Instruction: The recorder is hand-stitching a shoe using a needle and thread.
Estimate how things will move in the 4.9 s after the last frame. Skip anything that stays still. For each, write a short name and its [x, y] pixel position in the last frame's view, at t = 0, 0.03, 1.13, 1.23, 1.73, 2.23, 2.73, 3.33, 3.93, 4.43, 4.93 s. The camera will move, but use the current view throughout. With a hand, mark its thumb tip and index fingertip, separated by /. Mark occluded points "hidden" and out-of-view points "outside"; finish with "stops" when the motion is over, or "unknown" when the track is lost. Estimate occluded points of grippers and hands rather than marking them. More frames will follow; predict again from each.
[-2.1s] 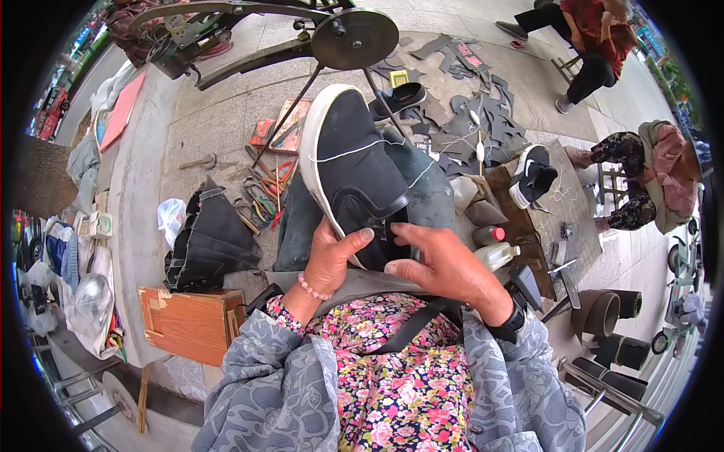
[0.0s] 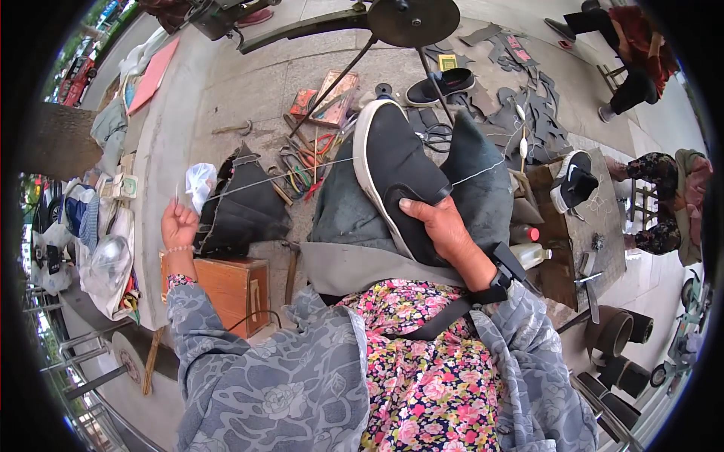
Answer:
black slip-on shoe with white sole: [402, 181] [402, 181] [427, 183] [421, 182] [407, 171] [407, 171] [386, 199] [373, 208] [373, 217] [379, 215] [387, 210]
metal stitching awl: [577, 214] [577, 214] [570, 215] [570, 216] [589, 225] [306, 202] [306, 169] hidden hidden [302, 148] [292, 156]
white thread: [277, 175] [275, 184] [471, 171] [471, 171] [471, 171] [471, 171] [471, 171] hidden hidden hidden hidden
left hand: [177, 196]/[177, 205] [172, 210]/[172, 219] [366, 179]/[343, 138] [361, 185]/[337, 146] [327, 202]/[323, 185] [319, 204]/[339, 207] [326, 169]/[332, 157] [297, 136]/[319, 137] [309, 148]/[329, 147] [307, 146]/[330, 147] [318, 155]/[325, 147]
right hand: [401, 204]/[402, 180] [401, 204]/[402, 179] [559, 221]/[563, 213] [562, 218]/[563, 214] [585, 236]/[587, 233] [392, 244]/[383, 223] [362, 169]/[371, 116] [318, 158]/[316, 135] [323, 168]/[321, 152] [328, 171]/[324, 148] [337, 161]/[336, 142]

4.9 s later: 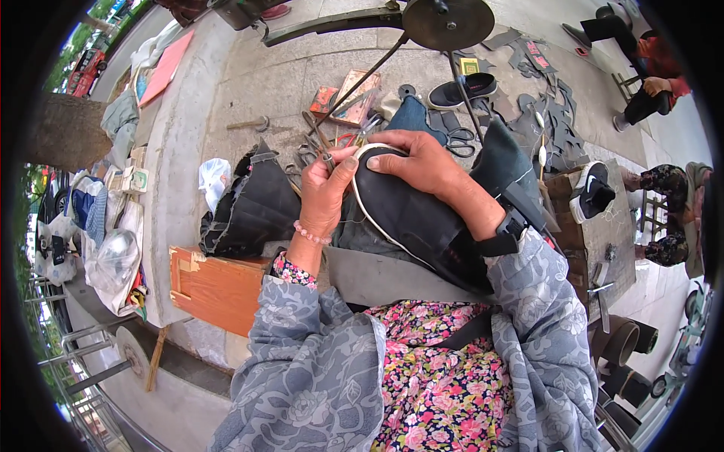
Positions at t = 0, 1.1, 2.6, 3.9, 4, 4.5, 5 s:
black slip-on shoe with white sole: [419, 217] [440, 217] [444, 219] [429, 215] [426, 215] [437, 207] [436, 212]
metal stitching awl: [327, 158] [343, 203] [374, 220] [365, 219] stops
white thread: hidden [372, 222] [363, 228] [363, 228] [471, 185] [497, 194] [499, 202]
left hand: [351, 157]/[357, 149] [345, 215]/[353, 197] [352, 245]/[374, 220] [347, 240]/[368, 218] [349, 251]/[366, 222] [350, 240]/[373, 216] [352, 235]/[373, 214]
right hand: [371, 165]/[368, 144] [406, 194]/[393, 136] [408, 203]/[383, 149] [433, 196]/[430, 140] [500, 214]/[494, 211] [459, 218]/[447, 208] [432, 194]/[410, 188]

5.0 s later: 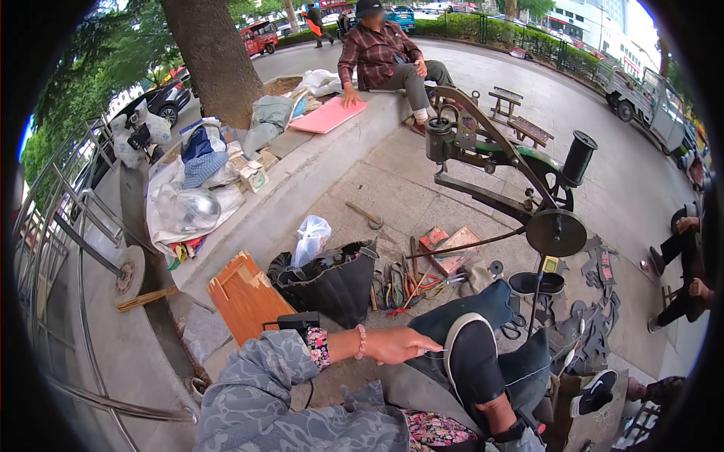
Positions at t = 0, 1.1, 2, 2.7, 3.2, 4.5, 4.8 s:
black slip-on shoe with white sole: [475, 367] [460, 359] [495, 369] [450, 347] [449, 349] [476, 362] [481, 366]
metal stitching awl: [434, 349] [437, 337] [420, 336] hidden hidden [433, 338] [423, 339]
white thread: [525, 376] [515, 376] [503, 415] [510, 371] [509, 373] [524, 383] [434, 356]
left hand: [420, 353]/[440, 347] [428, 342]/[437, 341] [416, 338]/[421, 337] [424, 330]/[424, 328] [433, 339]/[436, 334] [447, 347]/[427, 338] [426, 348]/[428, 339]
right hand: [481, 354]/[468, 343] [440, 377]/[439, 356] [507, 423]/[503, 424] [445, 352]/[448, 340] [438, 350]/[443, 335] [473, 367]/[472, 347] [513, 415]/[513, 388]

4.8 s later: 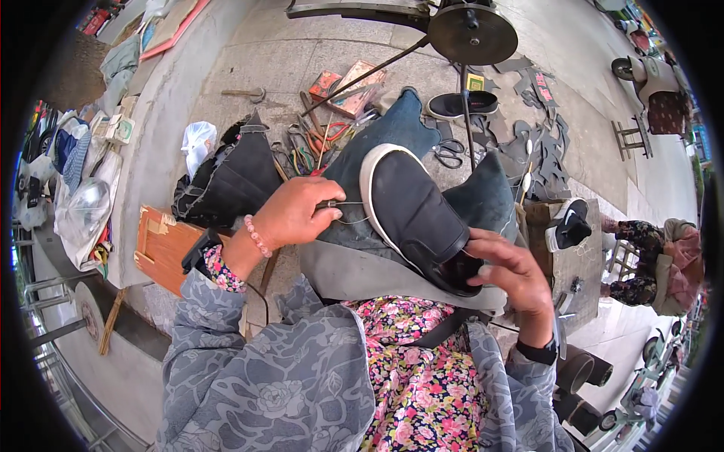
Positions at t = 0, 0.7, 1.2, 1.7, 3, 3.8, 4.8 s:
black slip-on shoe with white sole: [419, 217] [407, 229] [418, 226] [407, 231] [420, 216] [420, 216] [417, 211]
metal stitching awl: [330, 203] [334, 228] [259, 261] [296, 195] [328, 198] [201, 192] [318, 191]
white thread: [353, 220] [364, 223] [339, 228] [346, 212] [360, 207] [293, 204] [455, 247]
left hand: [339, 214]/[338, 200] [313, 246]/[349, 224] [261, 266]/[275, 254] [287, 170]/[300, 192] [345, 217]/[346, 215] [218, 196]/[216, 200] [343, 197]/[355, 181]
right hand: [485, 273]/[473, 237] [373, 204]/[371, 158] [389, 198]/[388, 155] [364, 199]/[365, 155] [484, 269]/[477, 270] [497, 247]/[487, 262] [472, 269]/[486, 227]

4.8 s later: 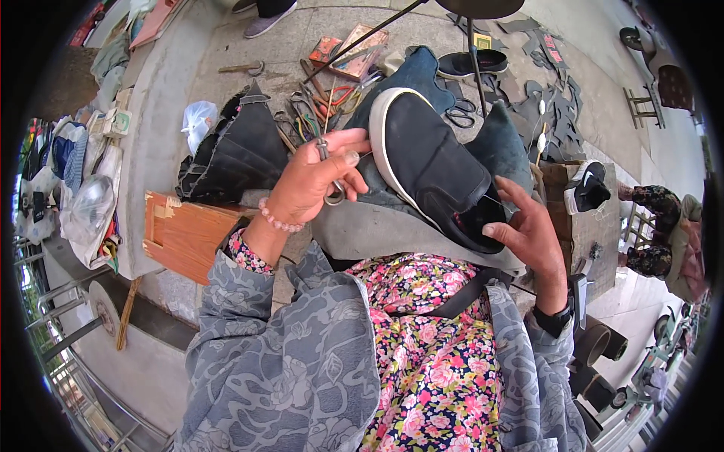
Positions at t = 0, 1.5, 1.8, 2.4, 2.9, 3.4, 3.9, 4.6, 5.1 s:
black slip-on shoe with white sole: [432, 167] [436, 168] [436, 168] [437, 171] [436, 180] [435, 180] [437, 182] [420, 171] [394, 166]
metal stitching awl: [324, 149] [281, 172] [331, 168] [372, 155] [366, 165] [373, 156] [373, 162] [347, 158] hidden
white thread: [475, 203] [346, 165] [358, 159] [328, 173] [328, 173] [328, 173] [410, 179] [501, 192] [474, 180]
left hand: [351, 154]/[363, 138] [292, 170]/[291, 157] [323, 184]/[332, 159] [358, 182]/[371, 154] [340, 196]/[363, 163] [335, 186]/[368, 158] [358, 171]/[385, 149] [310, 180]/[336, 160] [311, 154]/[325, 141]
right hand: [494, 228]/[506, 184] [551, 222]/[546, 202] [489, 173]/[484, 93] [414, 149]/[387, 84] [402, 155]/[375, 100] [395, 157]/[372, 120] [391, 157]/[375, 123] [439, 196]/[427, 181] [387, 163]/[373, 161]

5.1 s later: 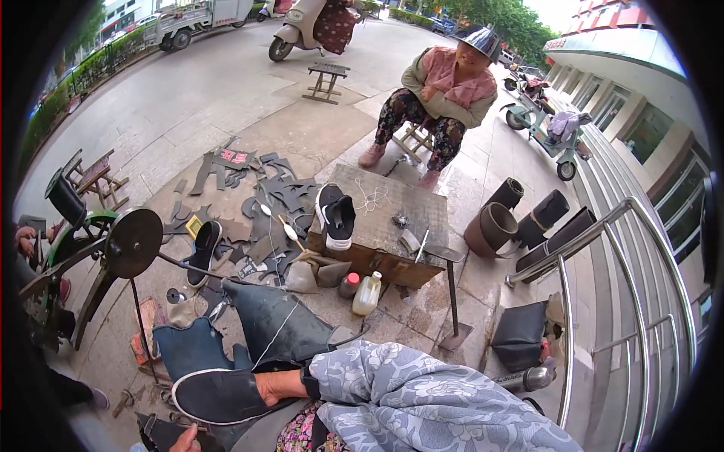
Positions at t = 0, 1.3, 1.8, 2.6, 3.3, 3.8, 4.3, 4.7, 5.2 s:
black slip-on shoe with white sole: [232, 395] [230, 397] [234, 394] [227, 398] [232, 393] [239, 387] [246, 385] [249, 379] [228, 404]
metal stitching awl: hidden hidden [200, 429] [201, 427] [200, 423] [207, 419] [214, 419] [209, 430] [213, 433]
white thread: [275, 336] [277, 335] [264, 361] [296, 333] [275, 336] [281, 332] [290, 331] [295, 321] [227, 424]
left hand: [196, 441]/[193, 426] [198, 430]/[197, 418] [202, 440]/[199, 430] [207, 438]/[201, 426] [195, 435]/[195, 430] [208, 433]/[203, 431] [217, 429]/[212, 426] [215, 418]/[208, 432] [222, 445]/[212, 428]
right hand: [225, 401]/[221, 408] [229, 402]/[226, 409] [282, 365]/[266, 366] [270, 382]/[275, 388] [239, 405]/[211, 395] [245, 401]/[218, 399] [250, 400]/[226, 393] [255, 389]/[240, 381] [221, 381]/[193, 363]

